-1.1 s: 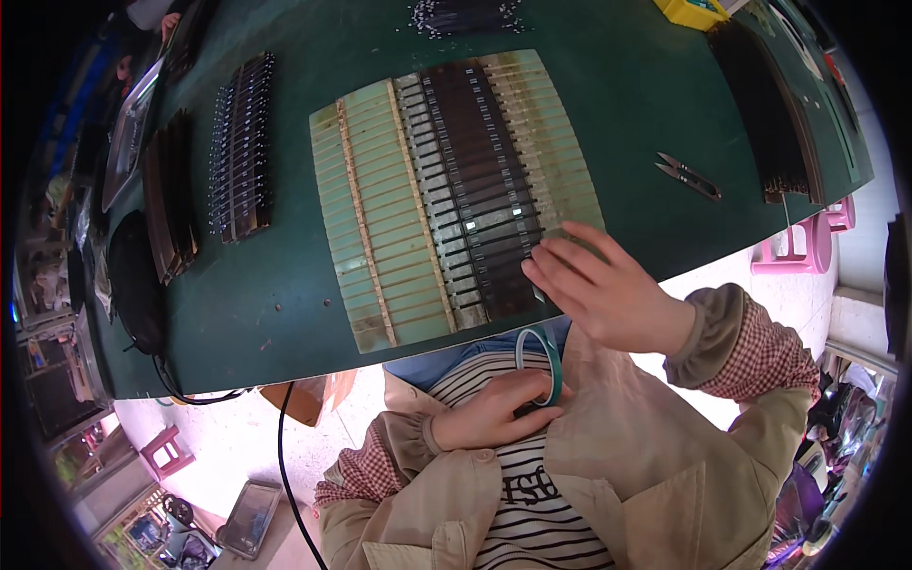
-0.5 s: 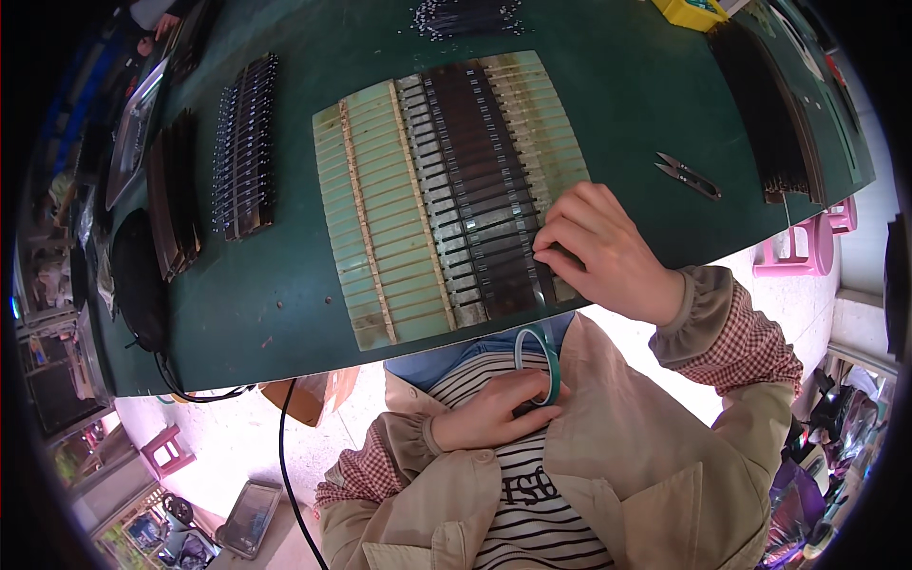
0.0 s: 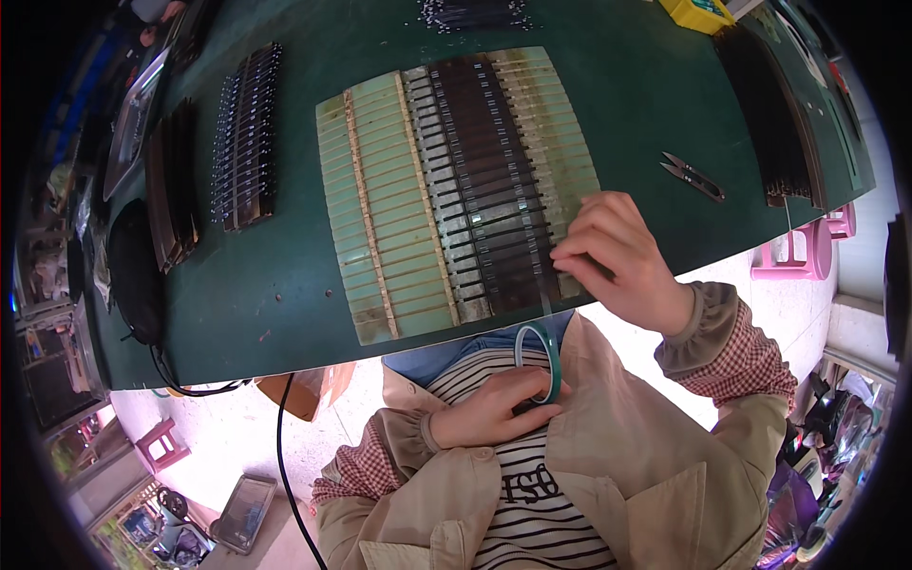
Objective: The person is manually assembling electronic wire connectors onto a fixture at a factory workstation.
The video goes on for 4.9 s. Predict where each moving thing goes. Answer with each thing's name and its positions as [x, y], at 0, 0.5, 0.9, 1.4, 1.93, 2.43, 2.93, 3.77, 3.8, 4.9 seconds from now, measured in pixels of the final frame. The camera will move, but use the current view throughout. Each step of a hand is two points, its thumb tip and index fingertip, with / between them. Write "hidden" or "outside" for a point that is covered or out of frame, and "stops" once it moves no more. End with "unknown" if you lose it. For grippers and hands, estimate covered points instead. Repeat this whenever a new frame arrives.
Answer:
green tape roll: [537, 365] [538, 364] [538, 364] [538, 366] [530, 353] [534, 350] [555, 369] [361, 388] [363, 388] [333, 378]
black thread snips: [694, 177] [694, 177] [694, 177] [694, 177] [694, 177] [679, 198] [670, 199] [653, 202] [647, 202] hidden
right hand: [562, 267]/[568, 260] [564, 281]/[564, 271] [580, 303]/[539, 279] [583, 306]/[547, 270] [671, 186]/[674, 148] [662, 212]/[665, 186] [591, 305]/[565, 288] [662, 173]/[654, 142] [659, 171]/[649, 140] [467, 71]/[439, 47]

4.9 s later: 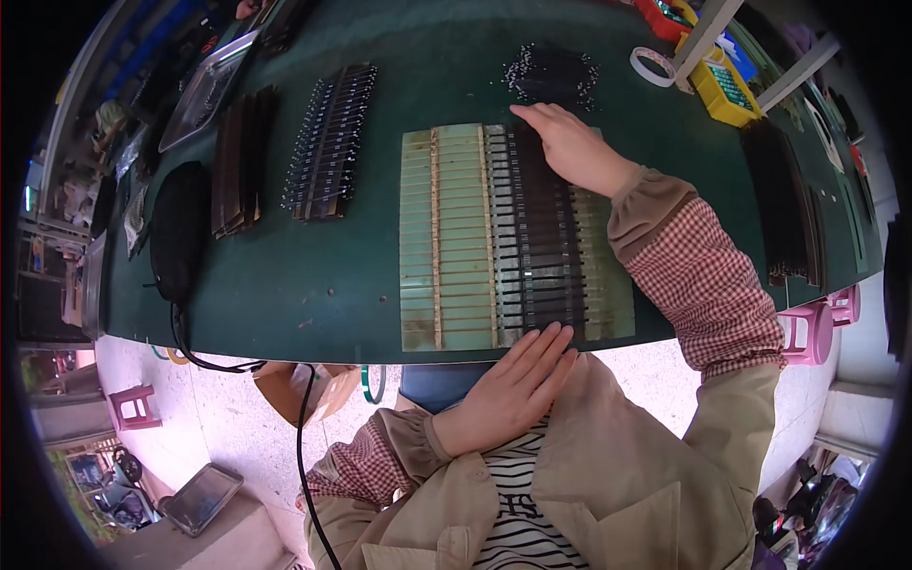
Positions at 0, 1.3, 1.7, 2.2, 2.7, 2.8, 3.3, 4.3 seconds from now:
brown strip with taped wire connectors: [544, 228] [376, 141] [334, 143] [321, 126] stops
left hand: [547, 390]/[570, 348] [339, 243]/[358, 255] [305, 219]/[327, 229] [311, 217]/[335, 230] [334, 220]/[348, 230] stops
right hand: [535, 132]/[515, 106] [411, 23]/[402, 32] [365, 52]/[354, 49] [357, 43]/[345, 39] [378, 285]/[274, 259] [453, 502]/[325, 542] unknown

